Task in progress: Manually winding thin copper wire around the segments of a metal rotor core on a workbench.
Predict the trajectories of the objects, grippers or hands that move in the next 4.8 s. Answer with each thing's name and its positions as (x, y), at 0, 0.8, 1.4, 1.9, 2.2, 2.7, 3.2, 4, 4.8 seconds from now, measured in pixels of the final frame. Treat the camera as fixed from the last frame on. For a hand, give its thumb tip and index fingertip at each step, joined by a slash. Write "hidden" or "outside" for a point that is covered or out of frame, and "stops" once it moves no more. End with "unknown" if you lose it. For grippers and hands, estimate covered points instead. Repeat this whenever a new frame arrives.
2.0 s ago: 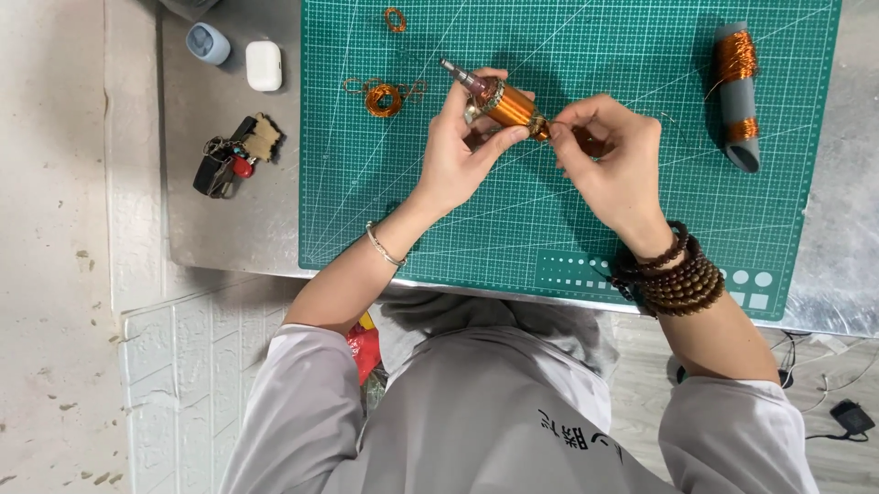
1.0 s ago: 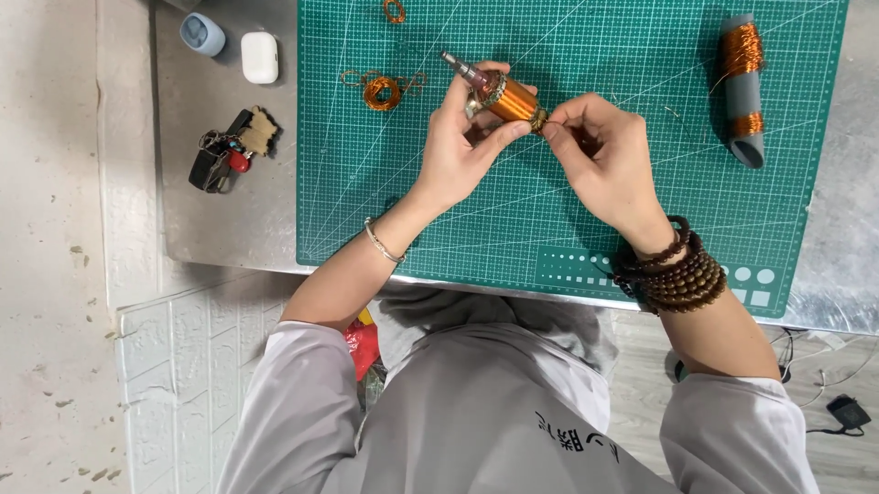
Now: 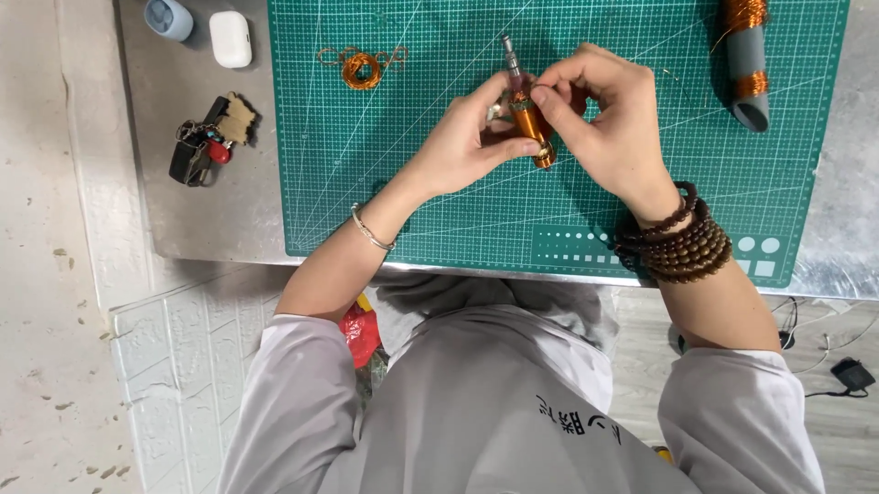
copper-wound metal rotor: (532, 125) (530, 117) (505, 83) (507, 83) (507, 85) (518, 101) (534, 121) (536, 130) (515, 105)
left hand: (543, 149)/(539, 98) (541, 142)/(539, 81) (523, 109)/(506, 49) (521, 107)/(506, 49) (520, 110)/(506, 52) (531, 126)/(523, 62) (539, 147)/(548, 88) (540, 158)/(550, 95) (524, 134)/(530, 65)
right hand: (537, 87)/(538, 95) (558, 73)/(564, 82) (539, 104)/(539, 112) (541, 103)/(539, 120) (538, 105)/(539, 121) (558, 74)/(556, 80) (543, 68)/(543, 81) (561, 46)/(563, 70) (525, 132)/(521, 113)

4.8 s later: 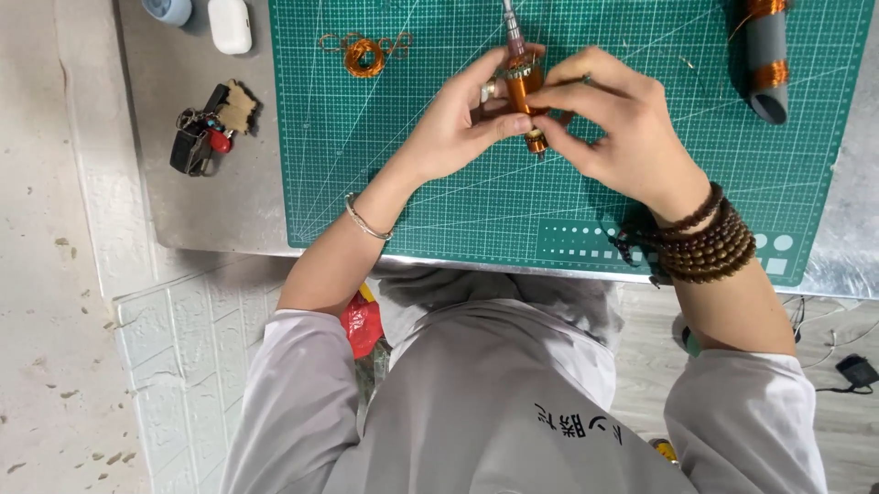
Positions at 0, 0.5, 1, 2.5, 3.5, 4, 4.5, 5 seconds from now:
copper-wound metal rotor: (525, 91) (521, 84) (522, 86) (548, 116) (530, 112) (528, 107) (515, 68) (498, 65)
left hand: (534, 121)/(542, 48) (529, 116)/(533, 41) (529, 119)/(535, 46) (550, 147)/(568, 88) (530, 144)/(565, 75) (524, 139)/(563, 72) (503, 70)/(523, 17) (481, 48)/outside
right hand: (535, 119)/(531, 99) (532, 118)/(536, 110) (536, 121)/(548, 118) (578, 32)/(576, 58) (595, 33)/(594, 46) (608, 30)/(606, 44) (535, 103)/(525, 109) (508, 111)/(494, 114)

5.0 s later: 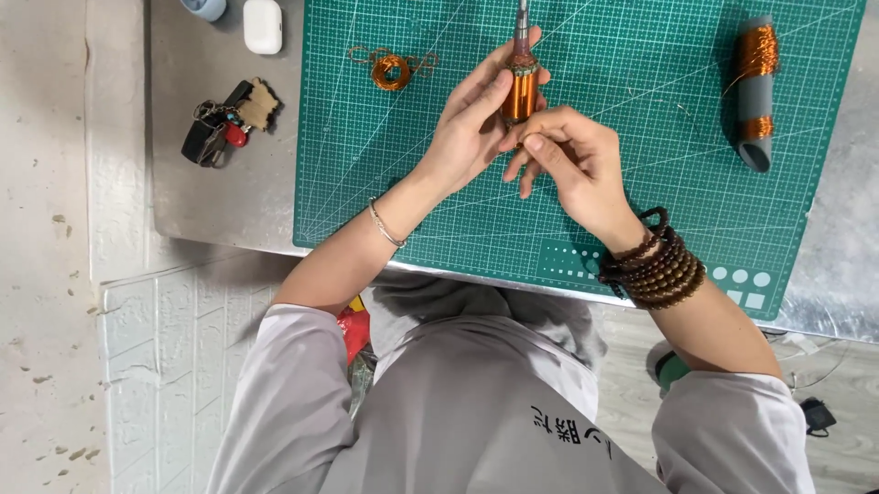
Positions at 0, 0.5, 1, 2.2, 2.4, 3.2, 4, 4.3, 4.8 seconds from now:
copper-wound metal rotor: (521, 95) (512, 96) (503, 85) (515, 99) (515, 91) (545, 114) stops
left hand: (507, 78)/(533, 35) (521, 87)/(533, 34) (497, 66)/(517, 23) (527, 88)/(516, 61) (528, 83)/(505, 59) (522, 119)/(534, 95) (519, 132)/(534, 99) stops
right hand: (529, 137)/(515, 138) (532, 141)/(517, 146) (574, 101)/(562, 103) (528, 129)/(520, 120) (525, 118)/(519, 112) (575, 112)/(556, 105) (570, 126)/(549, 99) stops

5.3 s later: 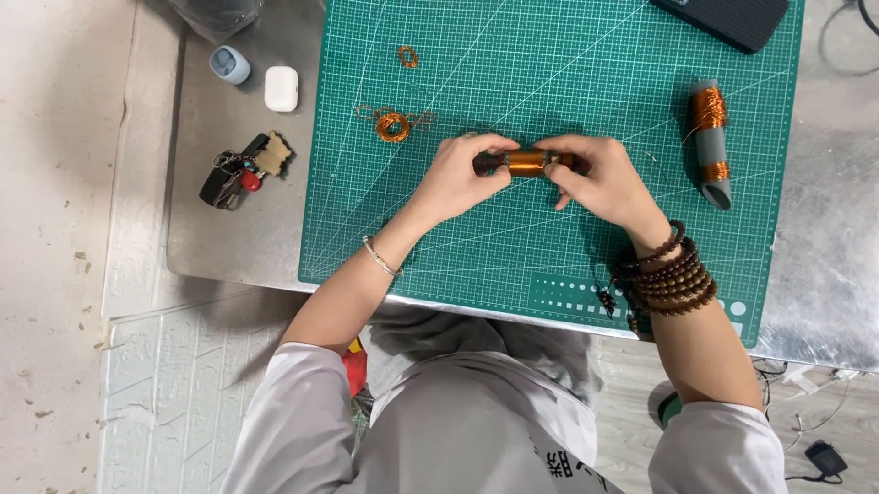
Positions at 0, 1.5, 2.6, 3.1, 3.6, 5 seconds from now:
left hand: (507, 170)/(519, 147) (506, 176)/(508, 157) (508, 171)/(507, 152) (526, 176)/(509, 154) (524, 174)/(513, 148) (502, 160)/(516, 139)
right hand: (550, 172)/(532, 146) (542, 169)/(538, 149) (538, 177)/(539, 147) (532, 180)/(527, 149) (540, 164)/(529, 148) (544, 165)/(547, 135)

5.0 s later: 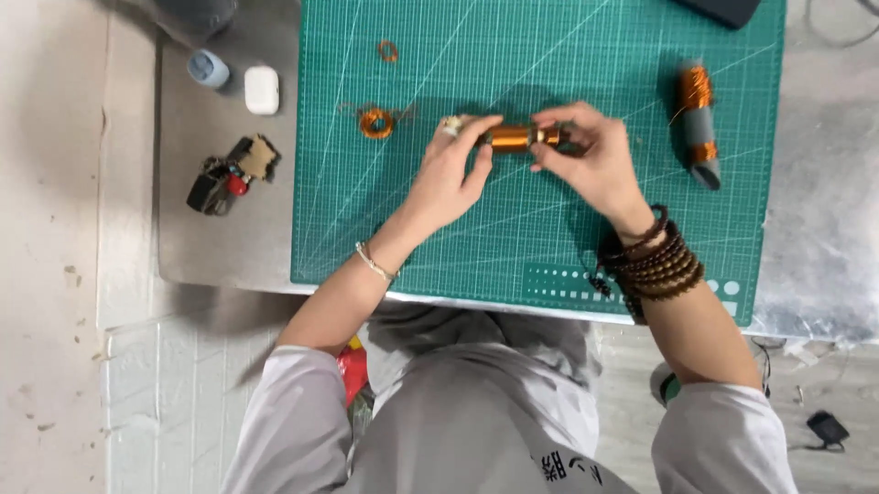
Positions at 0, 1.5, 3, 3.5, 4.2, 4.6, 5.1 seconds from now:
left hand: (487, 150)/(501, 127) (504, 160)/(501, 129) (514, 161)/(502, 132) stops
right hand: (530, 153)/(532, 122) (529, 147)/(534, 115) (531, 141)/(539, 106) (528, 144)/(535, 99) (531, 143)/(539, 107) stops

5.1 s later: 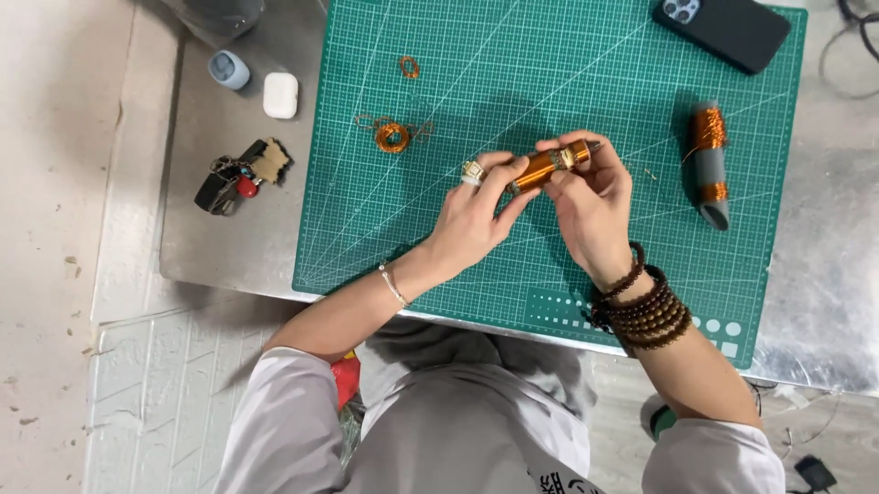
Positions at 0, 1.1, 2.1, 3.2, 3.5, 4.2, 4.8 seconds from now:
copper-wound metal rotor: (536, 170) (522, 176) (521, 174) (515, 171) (517, 174) (521, 178) (513, 171)
right hand: (552, 171)/(560, 141) (533, 180)/(538, 137) (534, 179)/(540, 127) (548, 173)/(540, 166) (552, 179)/(547, 182) (573, 164)/(564, 172) (586, 150)/(585, 144)

